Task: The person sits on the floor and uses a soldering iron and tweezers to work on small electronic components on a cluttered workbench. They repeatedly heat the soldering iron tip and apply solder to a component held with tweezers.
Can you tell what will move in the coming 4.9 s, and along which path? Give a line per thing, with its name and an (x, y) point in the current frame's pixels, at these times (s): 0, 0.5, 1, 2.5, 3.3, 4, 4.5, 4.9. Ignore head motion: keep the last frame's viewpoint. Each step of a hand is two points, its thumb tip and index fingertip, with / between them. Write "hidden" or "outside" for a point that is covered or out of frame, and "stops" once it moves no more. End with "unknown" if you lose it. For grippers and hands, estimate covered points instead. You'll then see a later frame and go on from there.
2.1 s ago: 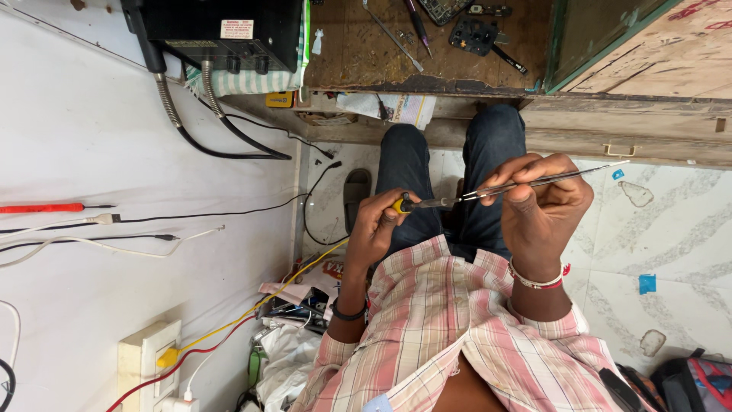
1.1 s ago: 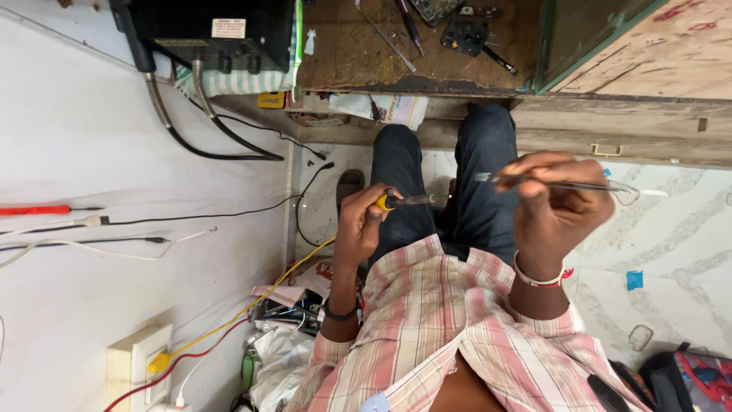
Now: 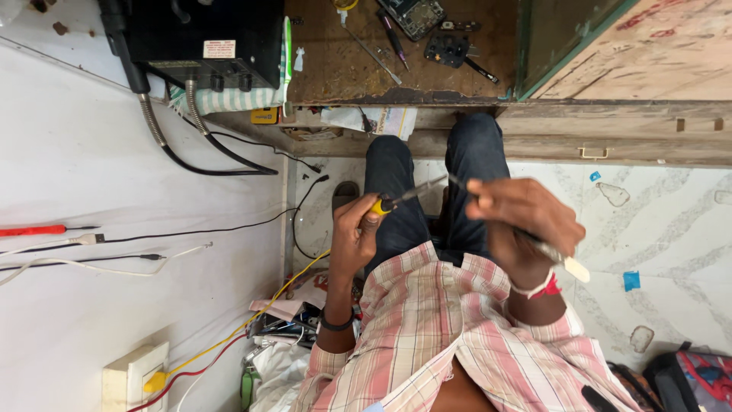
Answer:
yellow-handled soldering iron: (384, 205) (381, 193) (386, 178) (385, 177) (390, 159) (383, 177) (386, 176) (393, 179)
black metal tweezers: (520, 231) (575, 162) (530, 179) (475, 197) (474, 212) (463, 213) (470, 208) (477, 210)
left hand: (379, 211)/(389, 201) (384, 201)/(388, 190) (388, 187)/(395, 181) (391, 186)/(395, 173) (390, 182)/(394, 164) (388, 186)/(394, 179) (384, 178)/(402, 181) (394, 188)/(407, 177)
right hand: (473, 191)/(485, 198) (535, 152)/(543, 146) (503, 182)/(501, 172) (457, 202)/(461, 198) (455, 216)/(461, 211) (452, 220)/(459, 218) (454, 217)/(464, 216) (457, 217)/(459, 212)

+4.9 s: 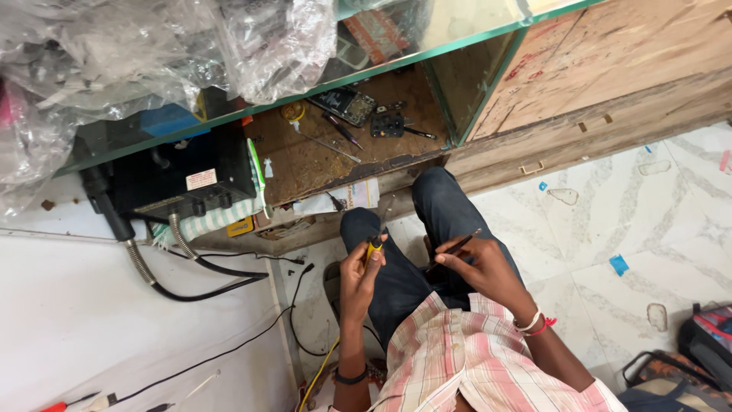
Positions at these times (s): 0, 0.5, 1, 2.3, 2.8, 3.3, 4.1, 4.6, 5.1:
yellow-handled soldering iron: (375, 244) (390, 257) (388, 264) (377, 275) (381, 273) (381, 270) (385, 268) stops
black metal tweezers: (456, 246) (491, 204) (505, 218) (497, 208) (499, 236) (501, 230) (507, 226) (506, 225) (512, 227)
left hand: (379, 250)/(386, 238) (394, 261)/(400, 247) (394, 273)/(398, 252) (383, 281)/(383, 269) (386, 278)/(390, 271) (386, 274)/(389, 268) (389, 273)/(392, 265) (390, 272)/(392, 263) (394, 266)/(392, 259)
right hand: (442, 258)/(442, 253) (471, 215)/(465, 205) (494, 227)/(483, 220) (461, 200)/(473, 198) (462, 242)/(466, 228) (466, 237)/(470, 224) (473, 233)/(476, 219) stops

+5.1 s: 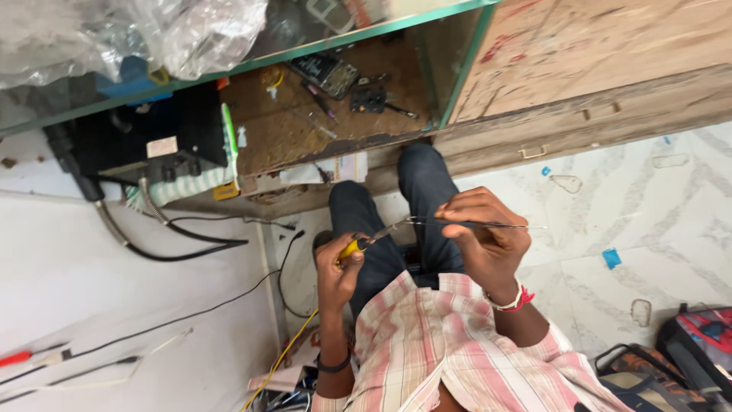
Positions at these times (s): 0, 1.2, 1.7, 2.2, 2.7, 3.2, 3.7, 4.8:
yellow-handled soldering iron: (359, 244) (370, 228) (367, 224) (349, 225) (342, 218) (340, 221) (331, 217) (334, 220)
black metal tweezers: (478, 224) (500, 193) (489, 186) (482, 183) (463, 179) (453, 182) (452, 191) (446, 194)
left hand: (364, 249)/(365, 240) (379, 235)/(379, 225) (374, 231)/(379, 219) (347, 237)/(362, 232) (339, 230)/(353, 232) (333, 228)/(355, 229) (328, 223)/(342, 228) (325, 225)/(342, 231)
right hand: (438, 228)/(448, 212) (483, 191)/(474, 189) (473, 187)/(466, 181) (468, 182)/(460, 178) (455, 176)/(447, 174) (439, 182)/(432, 183) (436, 187)/(433, 190) (434, 188)/(433, 191)

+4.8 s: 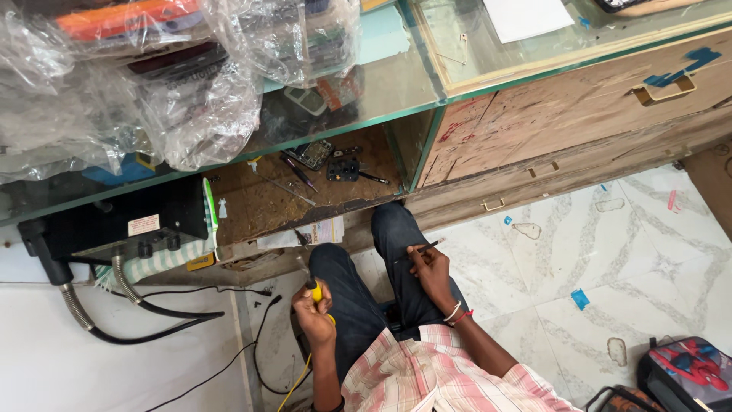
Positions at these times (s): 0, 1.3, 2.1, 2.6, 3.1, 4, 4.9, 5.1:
yellow-handled soldering iron: (313, 285) (329, 271) (319, 271) (328, 277) (344, 276) (321, 299) (314, 311) (315, 312)
black metal tweezers: (420, 251) (428, 248) (425, 241) (421, 245) (425, 241) (446, 237) (455, 243) (457, 244)
left hand: (305, 291)/(322, 295) (337, 277)/(340, 263) (319, 278)/(332, 270) (322, 284)/(340, 281) (337, 283)/(353, 277) (320, 309)/(334, 303) (309, 319)/(324, 321) (310, 317)/(325, 322)
right hand: (408, 246)/(407, 249) (419, 245)/(417, 244) (421, 235)/(413, 239) (418, 237)/(411, 238) (416, 232)/(410, 232) (447, 224)/(435, 229) (459, 230)/(446, 235) (460, 231)/(447, 235)

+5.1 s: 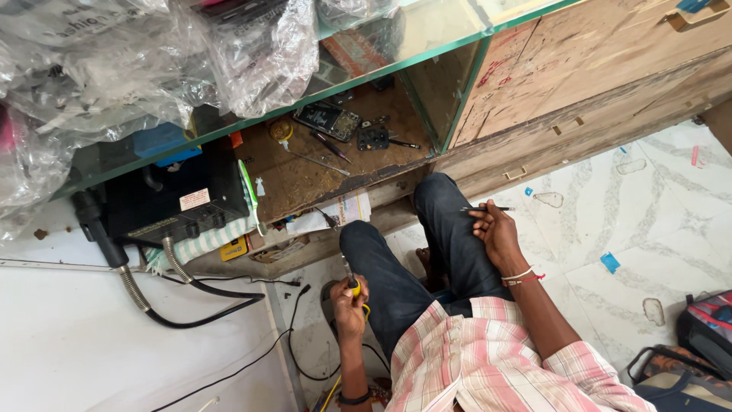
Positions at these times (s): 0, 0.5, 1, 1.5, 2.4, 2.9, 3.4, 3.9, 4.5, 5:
yellow-handled soldering iron: (353, 285) (370, 284) (362, 277) (367, 280) (369, 278) (366, 274) stops
black metal tweezers: (486, 208) (494, 202) (570, 80) (561, 86) (581, 80) (567, 80) (562, 82) (590, 54) (577, 62) (575, 79)
left hand: (350, 290)/(364, 294) (373, 288)/(385, 289) (361, 283)/(379, 275) (357, 284)/(384, 276) (366, 282)/(383, 280) (361, 280)/(379, 276) stops
right hand: (489, 195)/(476, 201) (500, 181)/(484, 190) (551, 69)/(566, 60) (542, 76)/(558, 71) (563, 66)/(575, 59) (556, 69)/(566, 63) (551, 63)/(558, 64) (582, 44)/(578, 48) (571, 51)/(566, 54) (557, 68)/(569, 61)

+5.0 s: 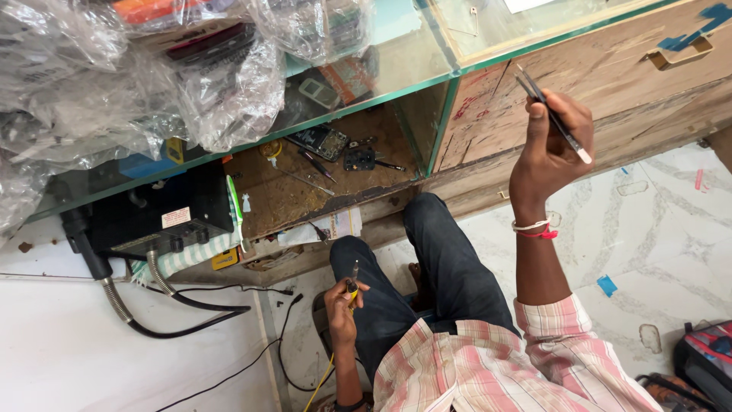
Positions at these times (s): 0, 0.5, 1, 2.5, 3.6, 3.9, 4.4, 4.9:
black metal tweezers: (554, 116) (553, 110) (550, 112) (539, 127) (536, 119) (532, 122) (524, 122) (513, 120)
right hand: (536, 103)/(548, 97) (538, 99)/(549, 92) (534, 102)/(542, 93) (530, 111)/(544, 112) (528, 104)/(539, 106) (523, 107)/(535, 108) (518, 106)/(525, 110) (507, 99)/(511, 104)

